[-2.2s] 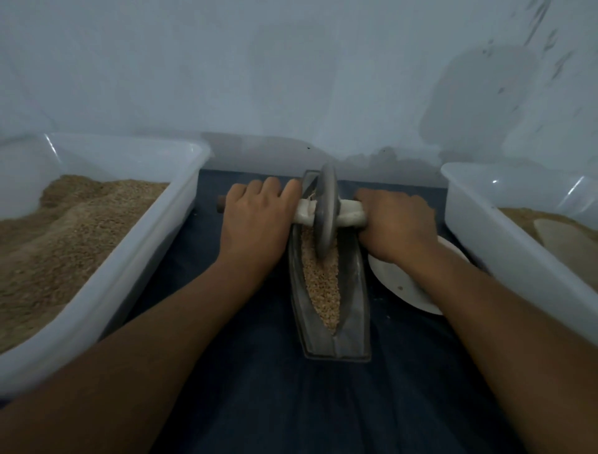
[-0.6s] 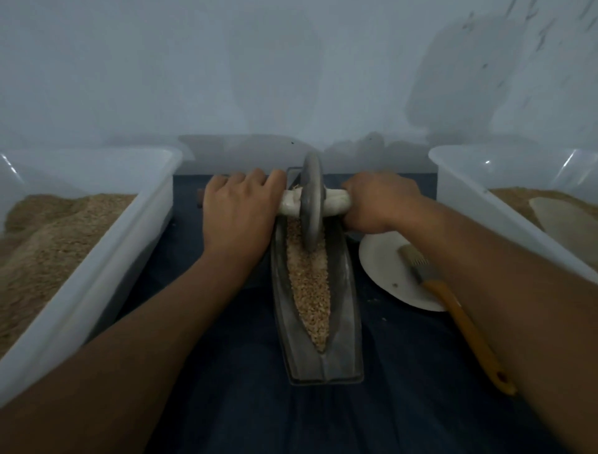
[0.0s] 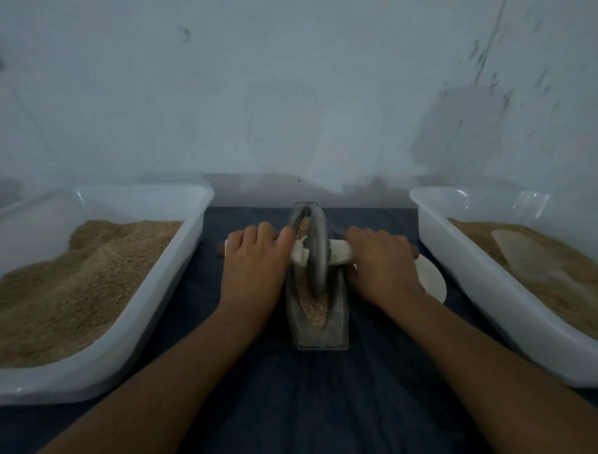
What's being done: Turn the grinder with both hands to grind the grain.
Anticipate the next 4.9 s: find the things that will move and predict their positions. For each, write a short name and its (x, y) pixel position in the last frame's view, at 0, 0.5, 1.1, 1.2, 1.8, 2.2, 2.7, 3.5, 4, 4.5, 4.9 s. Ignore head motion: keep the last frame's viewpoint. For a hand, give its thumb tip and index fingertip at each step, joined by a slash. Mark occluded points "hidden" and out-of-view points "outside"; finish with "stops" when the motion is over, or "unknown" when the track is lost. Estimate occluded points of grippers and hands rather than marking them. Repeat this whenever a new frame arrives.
metal grinding wheel with wooden axle handle: (318, 251) (318, 260) (311, 236) (310, 234) (315, 247) (319, 259) (315, 246) (315, 241) (316, 254) (318, 267) (316, 254)
left hand: (277, 257)/(279, 245) (276, 268)/(280, 248) (272, 241)/(274, 229) (272, 245)/(276, 231) (272, 257)/(274, 240) (274, 269)/(272, 250) (272, 250)/(275, 238) (274, 239)/(278, 238) (270, 264)/(271, 243) (267, 291)/(262, 271) (267, 264)/(269, 248)
right hand: (347, 261)/(353, 252) (355, 272)/(361, 261) (342, 259)/(348, 247) (346, 259)/(348, 246) (346, 254)/(348, 245) (364, 252)/(361, 256) (344, 258)/(346, 251) (343, 246)/(346, 241) (350, 257)/(352, 252) (349, 273)/(349, 262) (343, 263)/(343, 247)

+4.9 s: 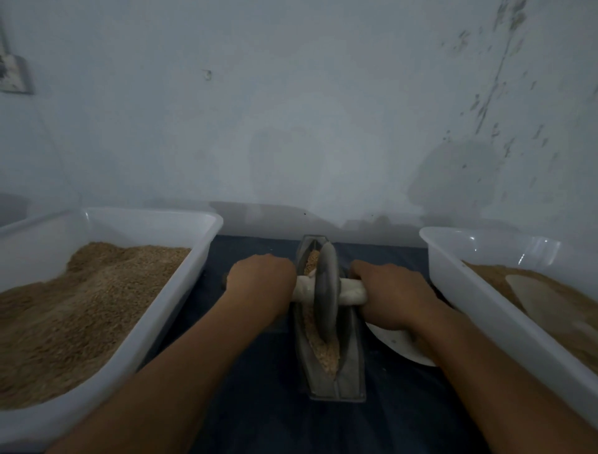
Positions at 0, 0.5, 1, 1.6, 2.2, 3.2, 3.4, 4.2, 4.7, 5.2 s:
metal grinding wheel with wooden axle handle: (326, 290) (324, 278) (326, 286) (324, 295) (322, 279) (327, 295) (326, 297) (322, 276) (325, 283) (329, 294)
left hand: (274, 298)/(277, 281) (279, 282)/(281, 266) (281, 287)/(283, 270) (283, 303)/(284, 283) (279, 277)/(280, 268) (277, 298)/(282, 292) (273, 294)/(279, 292) (282, 269)/(283, 266) (278, 281)/(282, 281) (280, 289)/(284, 286)
right hand: (354, 301)/(354, 284) (353, 292)/(351, 277) (355, 290)/(358, 282) (370, 299)/(369, 293) (353, 290)/(350, 278) (372, 303)/(370, 298) (365, 293)/(367, 295) (353, 288)/(350, 278) (358, 281)/(361, 283) (374, 300)/(372, 296)

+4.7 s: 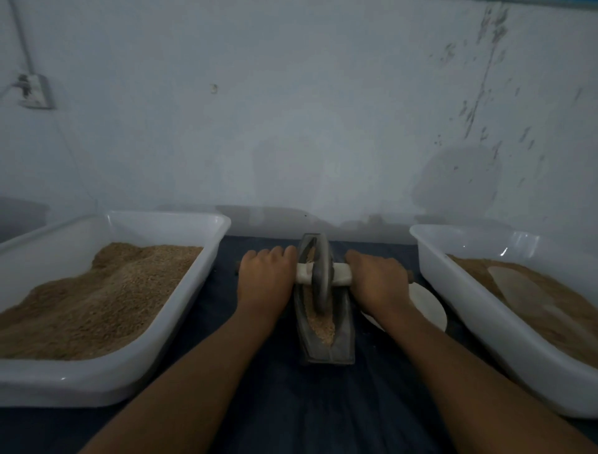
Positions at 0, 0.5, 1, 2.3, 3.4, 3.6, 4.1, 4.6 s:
metal grinding wheel with wooden axle handle: (322, 273) (326, 282) (323, 276) (326, 280) (322, 263) (322, 261) (324, 274) (325, 283)
left hand: (281, 272)/(285, 271) (283, 279)/(286, 275) (281, 272)/(286, 271) (281, 277)/(286, 271) (284, 258)/(285, 257) (283, 256)/(285, 253) (283, 268)/(286, 266) (279, 283)/(284, 277)
right hand: (353, 272)/(355, 273) (367, 288)/(364, 283) (355, 276)/(358, 275) (366, 278)/(365, 278) (349, 277)/(349, 268) (350, 279)/(348, 267) (358, 274)/(359, 273) (368, 280)/(366, 280)

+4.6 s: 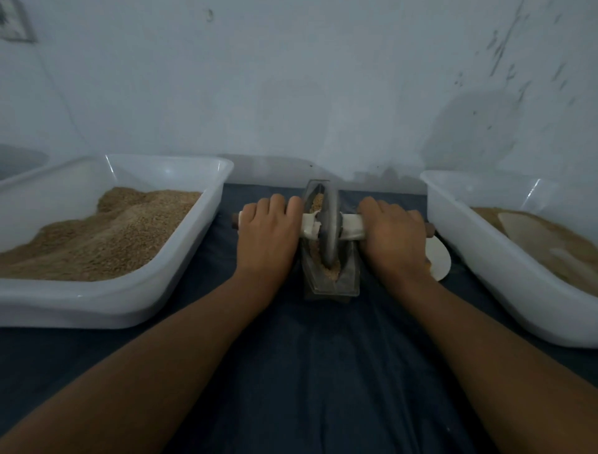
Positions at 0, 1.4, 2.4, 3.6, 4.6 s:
metal grinding wheel with wooden axle handle: (330, 226) (328, 208) (330, 222) (329, 220) (328, 214)
left hand: (283, 225)/(288, 219) (289, 200)/(291, 199) (284, 216)/(287, 216) (286, 210)/(291, 209) (286, 209)/(291, 208)
right hand: (374, 223)/(372, 222) (355, 223)/(356, 215) (362, 220)/(367, 220) (365, 219)/(366, 219) (357, 221)/(358, 217)

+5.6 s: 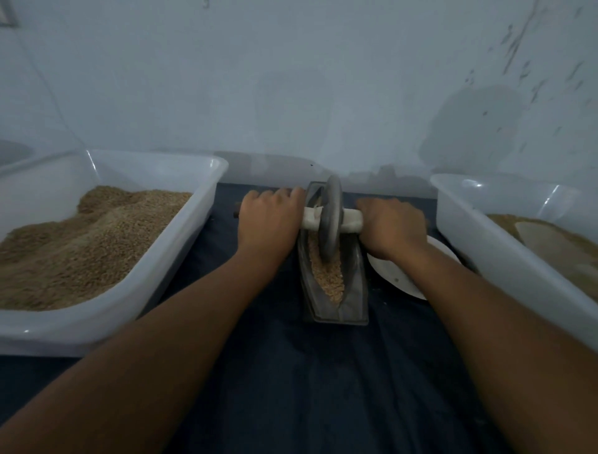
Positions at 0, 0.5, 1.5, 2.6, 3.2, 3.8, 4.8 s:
metal grinding wheel with wooden axle handle: (330, 219) (334, 234) (331, 212) (334, 228) (334, 235) (331, 213) (335, 236)
left hand: (285, 210)/(290, 209) (279, 231)/(288, 226) (287, 203)/(288, 198) (286, 220)/(291, 215) (281, 227)/(287, 226) (287, 203)/(290, 200) (282, 227)/(289, 226)
right hand: (363, 226)/(362, 220) (379, 233)/(378, 232) (360, 230)/(356, 217) (372, 230)/(373, 229) (375, 241)/(377, 236) (358, 234)/(360, 222) (379, 235)/(380, 235)

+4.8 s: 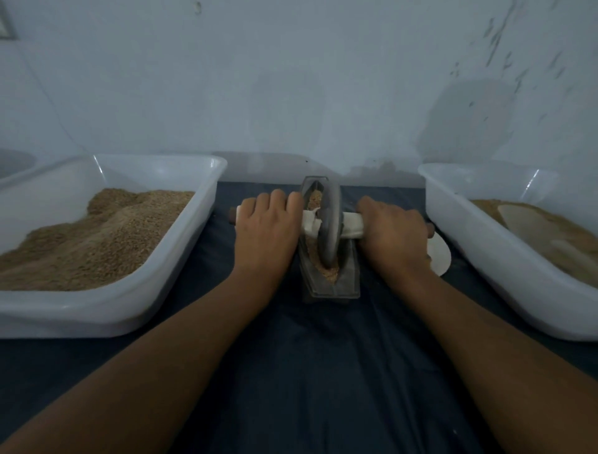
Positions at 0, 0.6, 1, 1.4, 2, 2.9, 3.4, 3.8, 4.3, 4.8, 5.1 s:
metal grinding wheel with wooden axle handle: (330, 224) (325, 213) (325, 203) (326, 212) (329, 223) (324, 203) (326, 215) (327, 221) (325, 212) (323, 202) (326, 210)
left hand: (280, 218)/(287, 216) (281, 205)/(286, 206) (284, 194)/(287, 195) (283, 207)/(287, 203) (277, 217)/(284, 218) (282, 195)/(285, 199) (279, 207)/(284, 208) (278, 219)/(283, 215) (280, 203)/(283, 205) (283, 193)/(286, 197) (281, 201)/(285, 204)
right hand: (371, 222)/(371, 222) (355, 219)/(355, 214) (353, 223)/(352, 213) (355, 219)/(356, 213) (370, 223)/(370, 222) (354, 223)/(351, 212) (357, 220)/(360, 217) (361, 221)/(363, 216) (354, 218)/(355, 214) stops

